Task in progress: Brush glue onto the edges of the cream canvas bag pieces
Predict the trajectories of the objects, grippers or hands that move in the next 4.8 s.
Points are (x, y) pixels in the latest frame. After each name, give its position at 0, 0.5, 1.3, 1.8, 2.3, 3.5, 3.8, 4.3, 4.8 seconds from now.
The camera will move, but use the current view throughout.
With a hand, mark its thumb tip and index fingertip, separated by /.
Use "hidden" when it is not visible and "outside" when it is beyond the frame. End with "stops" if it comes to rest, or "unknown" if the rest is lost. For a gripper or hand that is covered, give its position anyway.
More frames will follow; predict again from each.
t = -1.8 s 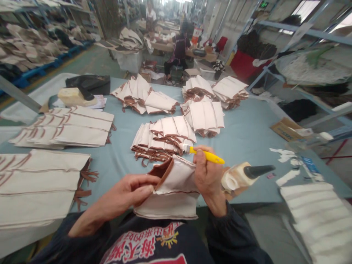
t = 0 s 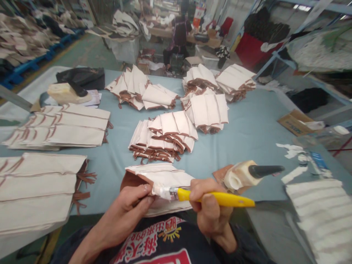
yellow-handled glue brush: (205, 197) (214, 171) (205, 177) (192, 174) (179, 156) (188, 220) (182, 231) (186, 207) (186, 178)
cream canvas bag piece with brown trim: (161, 188) (169, 191) (170, 188) (163, 185) (157, 189) (158, 192) (157, 190) (152, 192) (161, 188)
left hand: (155, 193)/(153, 208) (164, 177)/(163, 185) (166, 176)/(168, 184) (162, 177)/(158, 183) (153, 174)/(158, 180) (146, 202)/(149, 217) (144, 198)/(145, 215) (144, 200)/(147, 214) (144, 194)/(143, 214)
right hand: (200, 197)/(185, 202) (220, 161)/(206, 171) (199, 178)/(187, 182) (187, 169)/(178, 172) (176, 154)/(170, 155) (183, 220)/(170, 220) (174, 237)/(162, 233) (184, 205)/(170, 211) (191, 161)/(183, 177)

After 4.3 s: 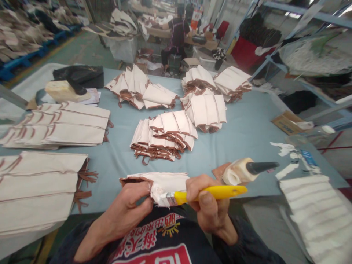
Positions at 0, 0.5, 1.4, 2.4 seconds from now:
yellow-handled glue brush: (199, 195) (196, 171) (216, 154) hidden
cream canvas bag piece with brown trim: (161, 186) (169, 182) (178, 186) (178, 198)
left hand: (153, 193)/(157, 207) (154, 188)/(154, 206) (164, 182)/(162, 191) (171, 192)/(162, 200)
right hand: (198, 192)/(182, 200) (201, 154)/(192, 170) (226, 144)/(210, 156) unknown

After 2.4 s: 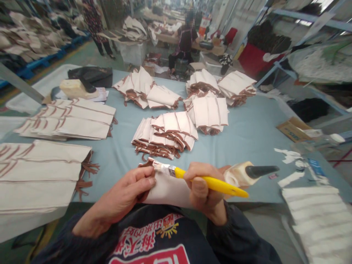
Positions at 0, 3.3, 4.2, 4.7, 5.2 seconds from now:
yellow-handled glue brush: hidden hidden (237, 171) (249, 170) (241, 154)
cream canvas bag piece with brown trim: (168, 186) outside (80, 149) stops
cream canvas bag piece with brown trim: (175, 125) (175, 125) (175, 125) (179, 124) (168, 140)
left hand: (161, 179)/(154, 187) outside (183, 132)/(181, 129) (182, 128)/(180, 124) (155, 143)/(161, 137)

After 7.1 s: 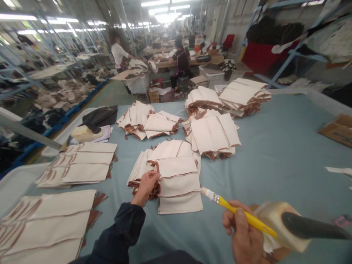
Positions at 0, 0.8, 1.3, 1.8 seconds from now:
yellow-handled glue brush: (238, 212) (202, 210) (223, 258) outside
cream canvas bag piece with brown trim: (177, 185) (164, 234) (172, 243) (168, 217)
left hand: (162, 172)/(161, 173) (172, 254)/(184, 252) (166, 260)/outside (156, 250)/outside
right hand: (238, 208)/(230, 206) (197, 209)/(189, 202) (225, 255)/(204, 246) outside

